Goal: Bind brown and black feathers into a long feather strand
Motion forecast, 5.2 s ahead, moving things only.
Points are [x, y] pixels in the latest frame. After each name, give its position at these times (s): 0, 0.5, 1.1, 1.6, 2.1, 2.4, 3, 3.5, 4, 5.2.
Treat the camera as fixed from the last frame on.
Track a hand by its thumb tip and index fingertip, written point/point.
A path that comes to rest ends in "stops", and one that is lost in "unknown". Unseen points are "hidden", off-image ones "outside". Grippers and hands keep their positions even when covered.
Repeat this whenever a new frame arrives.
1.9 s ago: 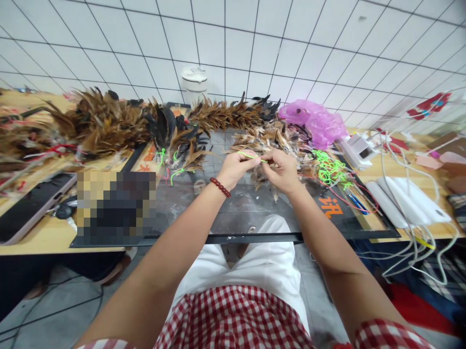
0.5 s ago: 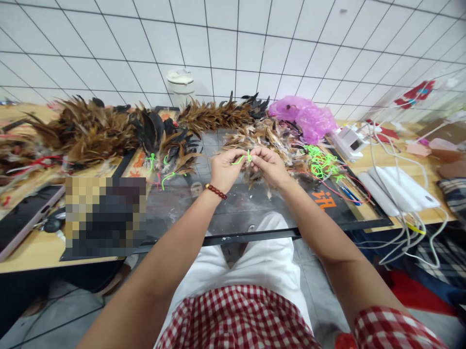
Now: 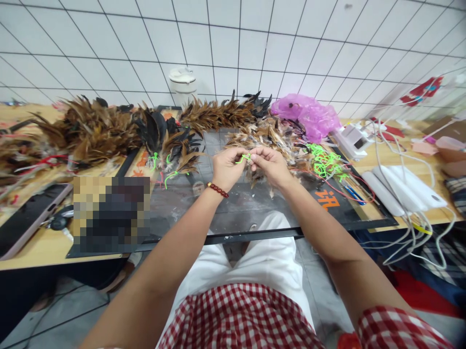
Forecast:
feather bundle with green tie: [247, 158] [250, 156] [243, 153] [216, 143] [181, 159] [183, 165] [182, 156] hidden hidden hidden
small bunch of brown and white feathers: hidden hidden hidden hidden hidden hidden [262, 164] [254, 160] [248, 156] [245, 165]
left hand: [247, 157]/[250, 156] [249, 155]/[249, 156] [239, 142]/[231, 149] [214, 140]/[201, 137] [176, 160]/[172, 157] [186, 168]/[178, 164] [188, 161]/[179, 158] [191, 156]/[191, 155] [249, 157]/[243, 161] [249, 167]/[247, 166]
right hand: [250, 156]/[250, 156] [255, 156]/[257, 158] [249, 160]/[254, 163] [250, 158]/[253, 160] [257, 151]/[258, 153] [267, 143]/[268, 145] [267, 166]/[257, 167] [254, 158]/[255, 159] [250, 156]/[252, 158] [251, 163]/[244, 164]

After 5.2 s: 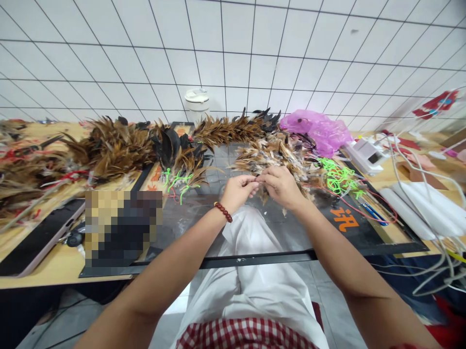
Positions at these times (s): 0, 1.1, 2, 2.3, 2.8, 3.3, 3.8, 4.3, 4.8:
small bunch of brown and white feathers: [258, 181] [256, 180] [241, 169] [240, 169] [244, 174] [258, 181] [258, 180] [257, 178] [255, 177]
left hand: [261, 183]/[260, 183] [259, 177]/[258, 178] [238, 164]/[235, 170] [242, 165]/[237, 171] [253, 176]/[251, 179] [259, 180]/[257, 183] [259, 179]/[256, 183] [259, 181]/[256, 185] [253, 175]/[251, 177]
right hand: [264, 179]/[256, 180] [259, 185]/[256, 187] [271, 174]/[265, 172] [268, 181]/[267, 181] [267, 176]/[262, 178] [264, 180]/[258, 181] [262, 178]/[260, 174] [264, 178]/[259, 178] [261, 178]/[262, 182]

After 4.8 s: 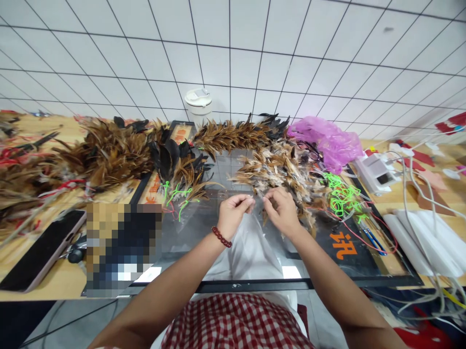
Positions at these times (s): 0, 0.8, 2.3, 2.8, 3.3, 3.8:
small bunch of brown and white feathers: [257, 199] [252, 202] [250, 197] [250, 197] [257, 205] [247, 199]
left hand: [255, 199]/[252, 199] [255, 197]/[254, 202] [252, 195]/[251, 200] [254, 197]/[252, 201] [263, 205]/[260, 208] [253, 196]/[251, 199]
right hand: [263, 200]/[264, 203] [257, 207]/[256, 206] [277, 199]/[268, 197] [272, 210]/[268, 213] [263, 204]/[258, 206] [277, 199]/[271, 198]

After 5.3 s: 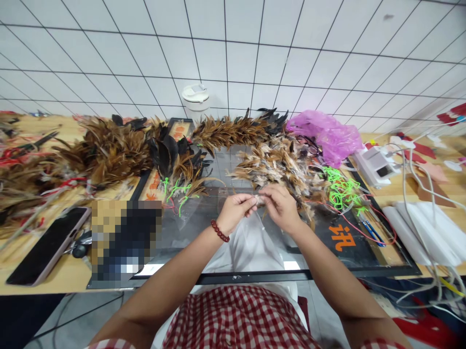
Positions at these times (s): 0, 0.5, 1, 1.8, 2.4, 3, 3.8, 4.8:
small bunch of brown and white feathers: [258, 201] [259, 204] [257, 199] [257, 196] [253, 192] [254, 195] [260, 189] [247, 183]
left hand: [261, 199]/[258, 203] [264, 203]/[260, 209] [263, 201]/[259, 210] [257, 196]/[256, 201] [251, 190]/[253, 194] [255, 193]/[256, 194] [262, 185]/[260, 189] [249, 174]/[246, 179]
right hand: [264, 198]/[257, 194] [261, 201]/[258, 202] [260, 199]/[259, 201] [266, 191]/[263, 191] [260, 195]/[260, 199] [257, 197]/[257, 201] [265, 191]/[265, 186] [255, 180]/[254, 182]

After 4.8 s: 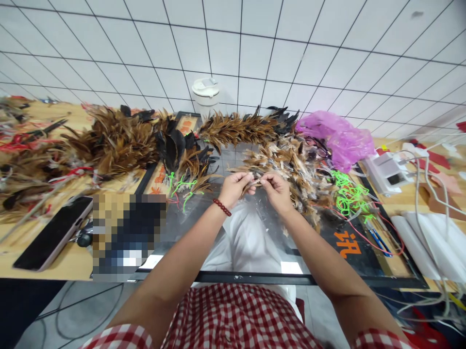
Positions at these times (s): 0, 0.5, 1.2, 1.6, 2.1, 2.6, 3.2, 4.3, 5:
left hand: [256, 174]/[252, 179] [262, 182]/[258, 185] [258, 177]/[254, 183] [256, 176]/[253, 181] [252, 174]/[248, 178] [255, 180]/[252, 186] [262, 183]/[259, 188] [264, 186]/[259, 191] [260, 183]/[257, 186]
right hand: [261, 180]/[260, 182] [260, 181]/[257, 183] [258, 183]/[258, 183] [268, 176]/[269, 182] [258, 189]/[255, 190] [260, 181]/[258, 178] [261, 182]/[258, 185] [262, 180]/[260, 182] [274, 196]/[273, 199]

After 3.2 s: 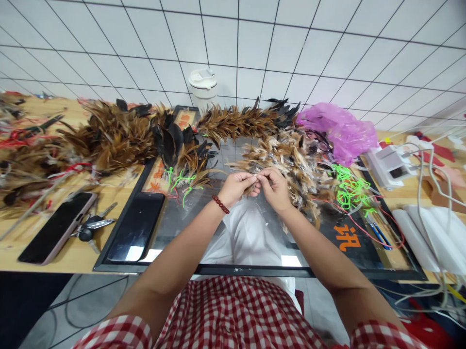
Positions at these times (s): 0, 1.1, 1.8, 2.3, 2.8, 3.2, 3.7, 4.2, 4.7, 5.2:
small bunch of brown and white feathers: [254, 179] [257, 177] [253, 179] [251, 180] [246, 179] [250, 179] [250, 179] [252, 181] [255, 184] [256, 189]
left hand: [262, 177]/[258, 182] [263, 180]/[258, 185] [260, 177]/[257, 180] [257, 175]/[256, 176] [252, 169]/[248, 176] [254, 173]/[251, 177] [255, 175]/[254, 178] [256, 175]/[253, 178] [262, 182]/[259, 187] [266, 183]/[261, 190]
right hand: [260, 176]/[258, 179] [262, 174]/[259, 176] [274, 191]/[273, 193] [253, 180]/[258, 188] [291, 190]/[284, 191] [273, 181]/[271, 184] [249, 183]/[256, 192] [257, 179]/[257, 178] [258, 182]/[256, 174] [261, 177]/[263, 182]

